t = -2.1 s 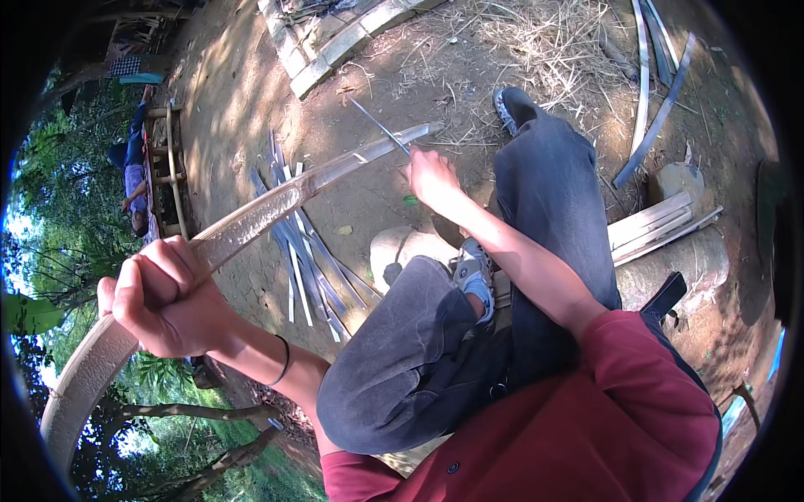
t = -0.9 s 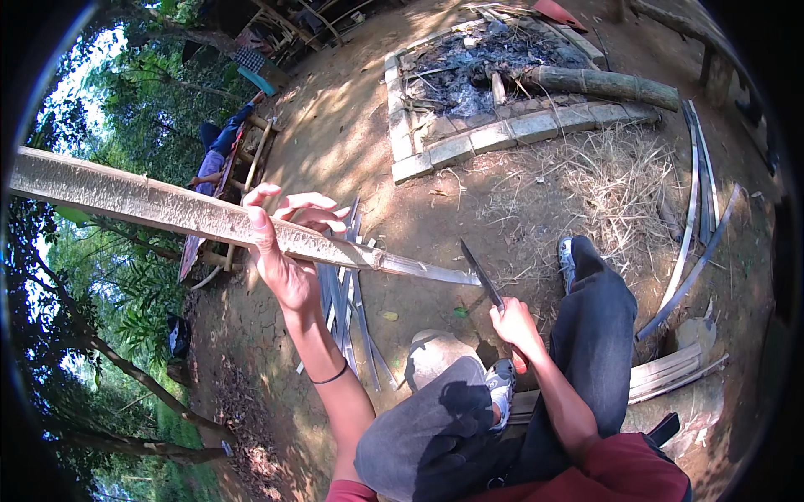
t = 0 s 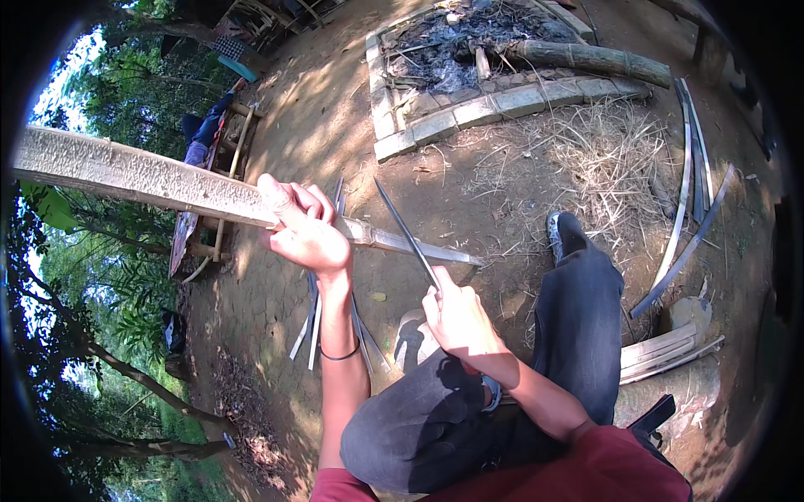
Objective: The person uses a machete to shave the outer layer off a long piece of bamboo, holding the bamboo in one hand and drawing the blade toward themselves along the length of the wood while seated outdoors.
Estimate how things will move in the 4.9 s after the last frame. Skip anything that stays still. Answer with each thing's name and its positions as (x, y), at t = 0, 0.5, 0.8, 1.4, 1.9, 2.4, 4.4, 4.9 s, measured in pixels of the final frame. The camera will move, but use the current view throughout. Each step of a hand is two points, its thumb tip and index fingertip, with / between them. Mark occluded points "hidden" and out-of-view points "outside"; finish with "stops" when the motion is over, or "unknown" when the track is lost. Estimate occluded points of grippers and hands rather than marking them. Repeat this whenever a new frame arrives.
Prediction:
long bamboo strip: (239, 202) (237, 211) (232, 218) (241, 232) (352, 245) (352, 245) (350, 250) (346, 252)
machete: (416, 248) (399, 243) (424, 250) (439, 261) (440, 260) (451, 260) (446, 259) (460, 270)
left hand: (266, 185)/(298, 209) (271, 198)/(302, 214) (265, 199)/(295, 217) (255, 203)/(284, 230) (261, 203)/(292, 223) (263, 205)/(289, 228) (254, 207)/(279, 234) (247, 211)/(272, 236)
right hand: (430, 296)/(433, 276) (423, 293)/(428, 282) (438, 287)/(447, 280) (449, 291)/(456, 288) (446, 290)/(450, 284) (456, 288)/(461, 283) (453, 290)/(459, 289) (462, 290)/(466, 291)

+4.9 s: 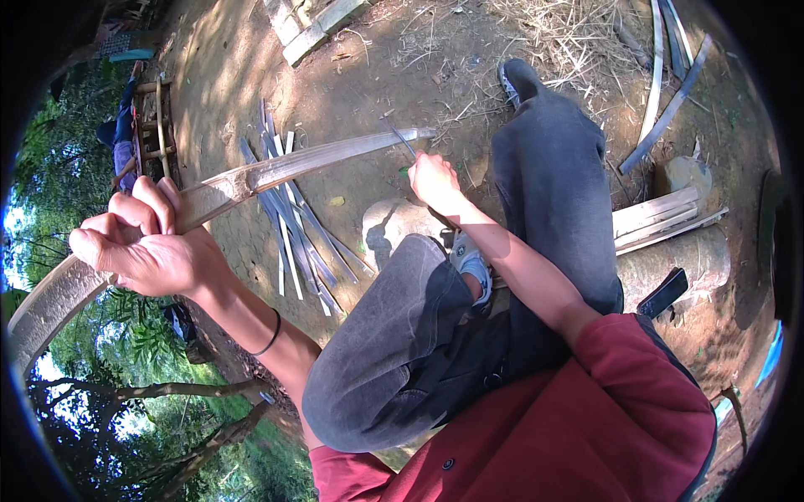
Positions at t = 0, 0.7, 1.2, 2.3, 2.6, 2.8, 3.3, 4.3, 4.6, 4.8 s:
long bamboo strip: (207, 198) (210, 207) (226, 204) (230, 200) (225, 196) (226, 203) (230, 196) (231, 192) (238, 201) (235, 198)
machete: (407, 147) (363, 146) (382, 140) (390, 132) (397, 130) (386, 138) (386, 133) (419, 132) (397, 132) (417, 133)
left hand: (77, 234)/(117, 235) (90, 248)/(132, 265) (92, 261)/(133, 276) (79, 260)/(128, 274) (86, 242)/(130, 263) (87, 257)/(130, 276) (85, 252)/(128, 272) (90, 238)/(132, 260) (91, 261)/(136, 277) (98, 246)/(139, 265)
right hand: (414, 169)/(422, 169) (389, 179)/(396, 178) (401, 175)/(406, 172) (410, 168)/(412, 165) (411, 164)/(414, 161) (406, 171)/(409, 168) (409, 167)/(412, 168) (425, 161)/(429, 162) (409, 165)/(413, 167) (424, 162)/(430, 166)

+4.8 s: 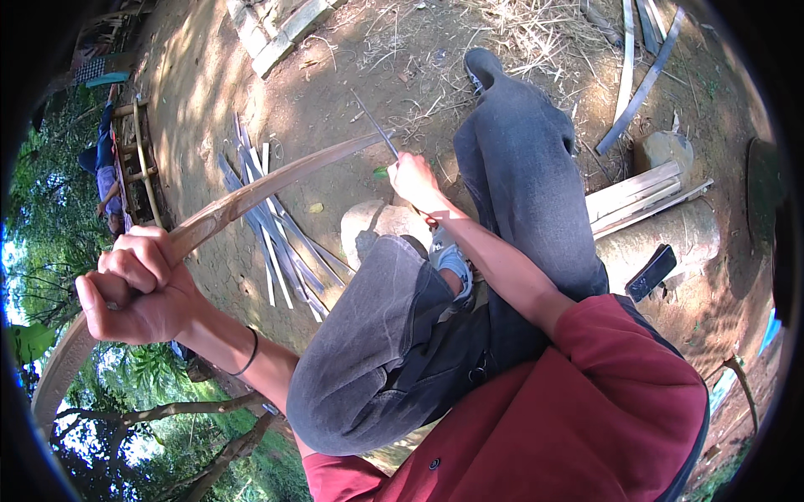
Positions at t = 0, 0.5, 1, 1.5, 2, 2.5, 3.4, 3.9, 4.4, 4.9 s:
long bamboo strip: (201, 225) (203, 222) (202, 221) (201, 230) (202, 222) (194, 223) (180, 238) (190, 224) (194, 214) (191, 216)
machete: (383, 136) (385, 139) (392, 139) (399, 148) (402, 145) (401, 144) (339, 163) (319, 159) (342, 155) (339, 154)
left hand: (87, 282)/(124, 295) (81, 283)/(120, 299) (83, 279)/(119, 296) (87, 288)/(123, 303) (80, 281)/(119, 299) (75, 270)/(114, 289) (83, 326)/(99, 279) (79, 326)/(96, 267) (72, 320)/(100, 264) (73, 323)/(102, 263)
right hand: (392, 164)/(400, 167) (393, 165)/(400, 165) (396, 164)/(401, 166) (398, 167)/(404, 169) (402, 167)/(411, 172) (404, 168)/(414, 174) (358, 204)/(361, 201) (352, 201)/(357, 196) (362, 197)/(366, 191) (362, 194)/(369, 190)

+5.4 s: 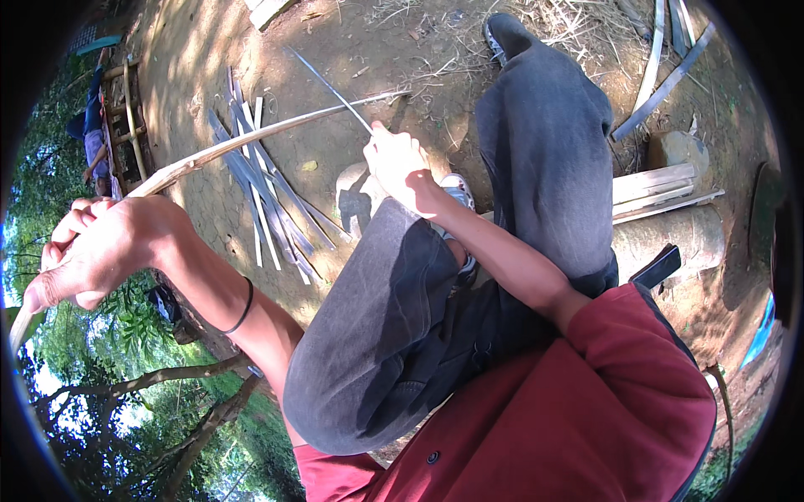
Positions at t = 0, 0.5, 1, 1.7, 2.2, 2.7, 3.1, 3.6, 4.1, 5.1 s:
long bamboo strip: (166, 176) (174, 161) (171, 163) (174, 158) (162, 173) (169, 152) (170, 152) (166, 156) (161, 161) (161, 144)
machete: (348, 105) (378, 102) (379, 101) (368, 98) (358, 103) (364, 97) (374, 97) (372, 98) (375, 101) (390, 115)
left hand: (32, 307)/(63, 248) (27, 298)/(63, 235) (21, 282)/(59, 229) (29, 279)/(58, 240) (30, 286)/(65, 237) (27, 286)/(61, 237) (31, 277)/(53, 241) (30, 257)/(58, 215) (27, 269)/(59, 228) (27, 255)/(52, 209)
right hand: (379, 144)/(382, 141) (390, 138)/(395, 136) (393, 134)/(399, 132) (385, 135)/(393, 128) (382, 137)/(390, 127) (382, 135)/(390, 122) (381, 135)/(393, 124) (392, 127)/(406, 118) (391, 133)/(403, 123) (400, 143)/(410, 148)

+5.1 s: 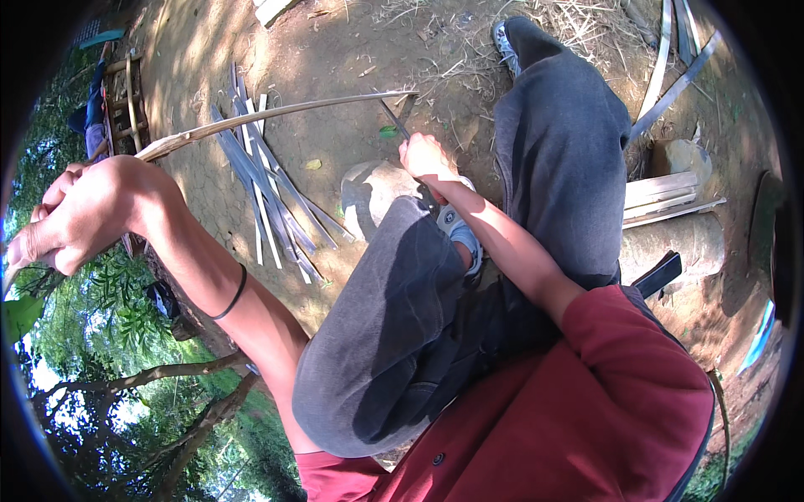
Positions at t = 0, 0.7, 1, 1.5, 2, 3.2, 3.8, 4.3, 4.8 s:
long bamboo strip: (163, 147) (131, 177) (145, 166) (142, 172) (144, 165) (152, 144) (38, 195) hidden hidden
machete: (394, 118) (445, 117) (429, 114) (410, 115) (402, 106) (431, 112) (365, 35) (253, 6) (219, 25)
left hand: (23, 265)/(49, 216) (40, 283)/(66, 192) (38, 296)/(67, 181) (27, 307)/(64, 210) unknown
right hand: (405, 147)/(414, 151) (445, 142)/(461, 145) (427, 134)/(436, 136) (416, 137)/(423, 133) (415, 132)/(421, 128) (440, 133)/(445, 134) (383, 69)/(390, 87) (295, 40)/(307, 54) (252, 54)/(281, 67)

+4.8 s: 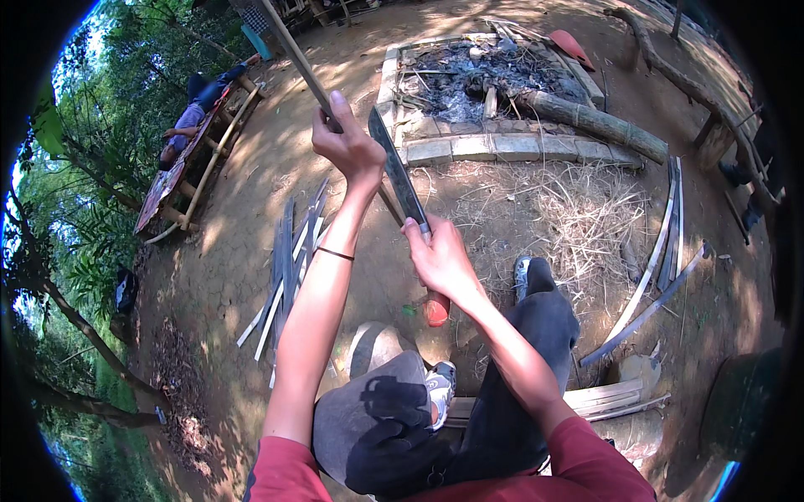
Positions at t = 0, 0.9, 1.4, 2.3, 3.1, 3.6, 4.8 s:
long bamboo strip: (322, 98) (340, 176) (342, 200) (363, 211) (340, 221) (328, 225) (338, 226)
machete: (404, 191) (391, 209) (379, 218) (409, 242) (381, 248) (395, 261) (408, 265)
left hand: (328, 97)/(348, 121) (262, 78)/(293, 113) (272, 105)/(272, 97) (297, 109)/(310, 143) (267, 142)/(276, 156) (257, 148)/(265, 160) (257, 139)/(266, 148)
right hand: (411, 223)/(414, 238) (406, 249)/(413, 260) (398, 270)/(403, 269) (419, 290)/(425, 295) (392, 307)/(401, 304) (401, 313)/(406, 309) (408, 311)/(413, 310)

